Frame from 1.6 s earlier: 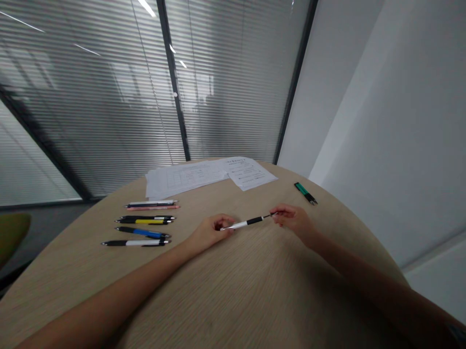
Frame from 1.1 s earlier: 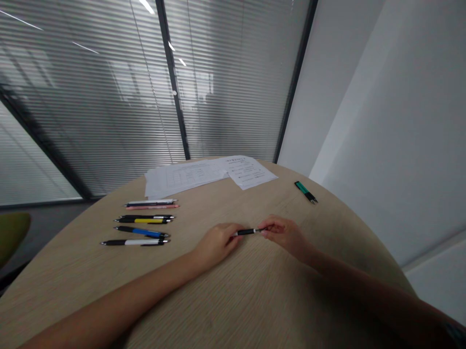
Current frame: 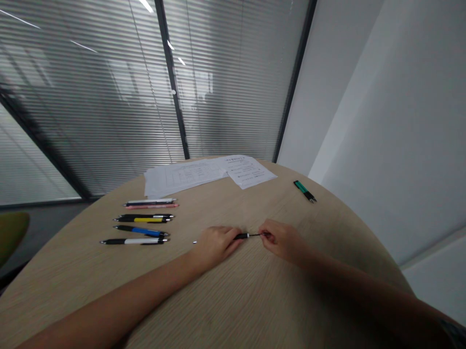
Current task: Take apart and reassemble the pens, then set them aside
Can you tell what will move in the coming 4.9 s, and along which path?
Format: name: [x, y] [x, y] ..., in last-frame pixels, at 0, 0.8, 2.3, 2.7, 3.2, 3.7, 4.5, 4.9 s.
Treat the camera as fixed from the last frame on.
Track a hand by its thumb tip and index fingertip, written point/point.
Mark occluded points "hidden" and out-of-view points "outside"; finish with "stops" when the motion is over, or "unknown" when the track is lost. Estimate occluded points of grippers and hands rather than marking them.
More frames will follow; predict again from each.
white pen barrel with black grip: [224, 238] [217, 228] [222, 227] [220, 225] [218, 221] [225, 228] [219, 222] [216, 220]
silver cone pen tip: [263, 234] hidden [276, 230] stops
thin black ink refill: [247, 236] [234, 225] [248, 222] [247, 219] [234, 216] [242, 228] [259, 221] [264, 233]
small metal spring: hidden [246, 222] [265, 221] [270, 217] [266, 227] stops
left hand: [242, 242]/[240, 237] [232, 230]/[232, 223] [230, 228]/[236, 224] [228, 226]/[234, 222] [225, 223]/[231, 218] [232, 230]/[238, 228] [226, 223]/[231, 221] [223, 221]/[226, 219]
right hand: [265, 237]/[260, 238] [271, 225]/[271, 227] [274, 222]/[274, 224] [276, 218]/[276, 220] [271, 229]/[273, 231] [265, 236]/[263, 231] [277, 222]/[280, 226] [275, 243]/[277, 247]

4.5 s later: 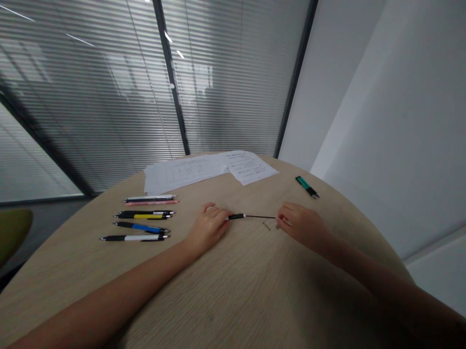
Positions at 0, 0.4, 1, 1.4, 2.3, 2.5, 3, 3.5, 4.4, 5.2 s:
white pen barrel with black grip: [220, 218] [217, 216] [233, 227] [235, 223] [223, 209] [222, 209] [218, 208] [217, 209] [217, 211] [219, 214]
thin black ink refill: [261, 217] [265, 229] stops
small white plastic pen insert: hidden hidden hidden hidden [244, 242] [244, 245] [271, 245] [299, 245] [290, 250] [257, 235]
left hand: [227, 220]/[231, 217] [224, 218]/[227, 216] [237, 229]/[242, 229] [241, 234]/[242, 237] [228, 210]/[232, 212] [226, 209]/[230, 209] [225, 209]/[227, 208] [223, 210]/[224, 209] [222, 212]/[224, 210] [223, 217]/[229, 214]
right hand: [279, 219]/[281, 223] [277, 239]/[279, 243] [262, 236]/[254, 232] [260, 246]/[250, 236] [253, 244]/[244, 242] [249, 245]/[245, 246] [260, 235]/[253, 237] [282, 224]/[276, 230] [297, 246]/[295, 252] [262, 236]/[260, 239]

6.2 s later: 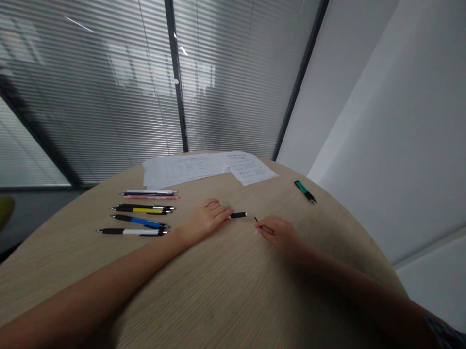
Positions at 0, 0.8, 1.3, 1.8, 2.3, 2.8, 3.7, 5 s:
white pen barrel with black grip: [222, 217] [244, 227] [246, 225] [245, 227] [245, 230] [235, 232] [227, 222] [228, 223]
left hand: [229, 219]/[232, 213] [240, 231]/[239, 228] [236, 226]/[238, 225] [237, 230]/[237, 228] [240, 234]/[239, 232] [243, 234]/[243, 233] [235, 224]/[235, 224] [236, 225]/[237, 223]
right hand: [260, 230]/[255, 229] [267, 227]/[263, 227] [269, 228]/[266, 225] [267, 229]/[265, 227] [266, 233]/[264, 232] [261, 239]/[255, 227] [258, 230]/[254, 232] [268, 225]/[260, 224]

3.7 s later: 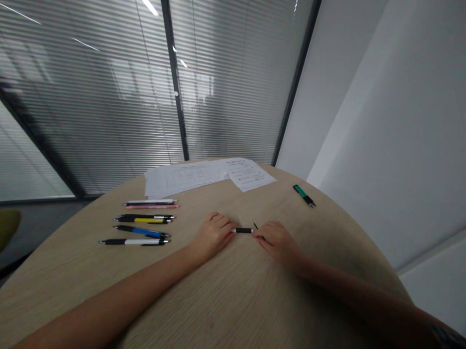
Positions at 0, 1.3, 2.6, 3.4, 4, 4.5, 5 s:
white pen barrel with black grip: [227, 230] [228, 230] [218, 222] [224, 227] [223, 224] [226, 229] [226, 231]
thin black ink refill: [261, 235] [261, 235] [262, 234] [249, 226] [240, 224] [243, 230] [243, 232]
left hand: [235, 232]/[235, 231] [235, 233]/[236, 230] [224, 222]/[222, 224] [232, 229]/[231, 228] [229, 225]/[229, 225] [231, 229]/[231, 229] [232, 230]/[232, 230]
right hand: [258, 237]/[254, 238] [268, 232]/[260, 230] [276, 238]/[275, 241] [272, 226]/[270, 228] [265, 236]/[264, 238] [267, 230]/[265, 234] [267, 232]/[265, 236]

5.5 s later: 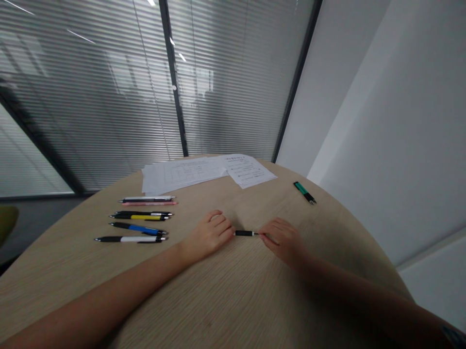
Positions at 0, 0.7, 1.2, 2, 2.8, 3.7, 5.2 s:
white pen barrel with black grip: [226, 232] [228, 235] [218, 220] [224, 229] [226, 232] stops
silver cone pen tip: hidden hidden [276, 229] [260, 229] stops
thin black ink refill: [243, 233] [238, 223] [234, 217] [241, 229] hidden hidden hidden
small metal spring: [257, 234] [250, 222] [246, 215] [254, 229] hidden hidden [256, 230]
left hand: [233, 232]/[233, 233] [235, 236]/[235, 236] [225, 220]/[224, 220] [231, 229]/[230, 229] [233, 233]/[233, 233] stops
right hand: [262, 234]/[260, 238] [261, 238]/[255, 235] [277, 230]/[270, 228] [264, 232]/[260, 232] stops

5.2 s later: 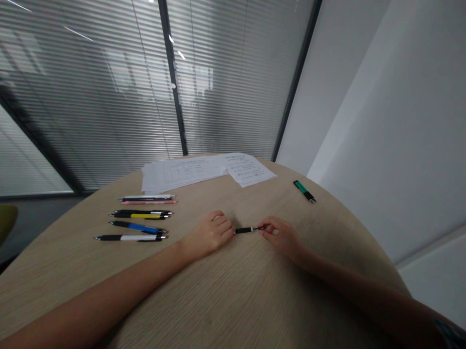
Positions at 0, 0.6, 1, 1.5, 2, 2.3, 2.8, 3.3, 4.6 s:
right hand: [263, 232]/[259, 230] [263, 229]/[259, 225] [262, 232]/[258, 229] [259, 235]/[256, 233] [257, 237]/[255, 237] [258, 236]/[259, 245] [259, 237]/[254, 229] [259, 236]/[258, 240] [257, 243]/[258, 237]

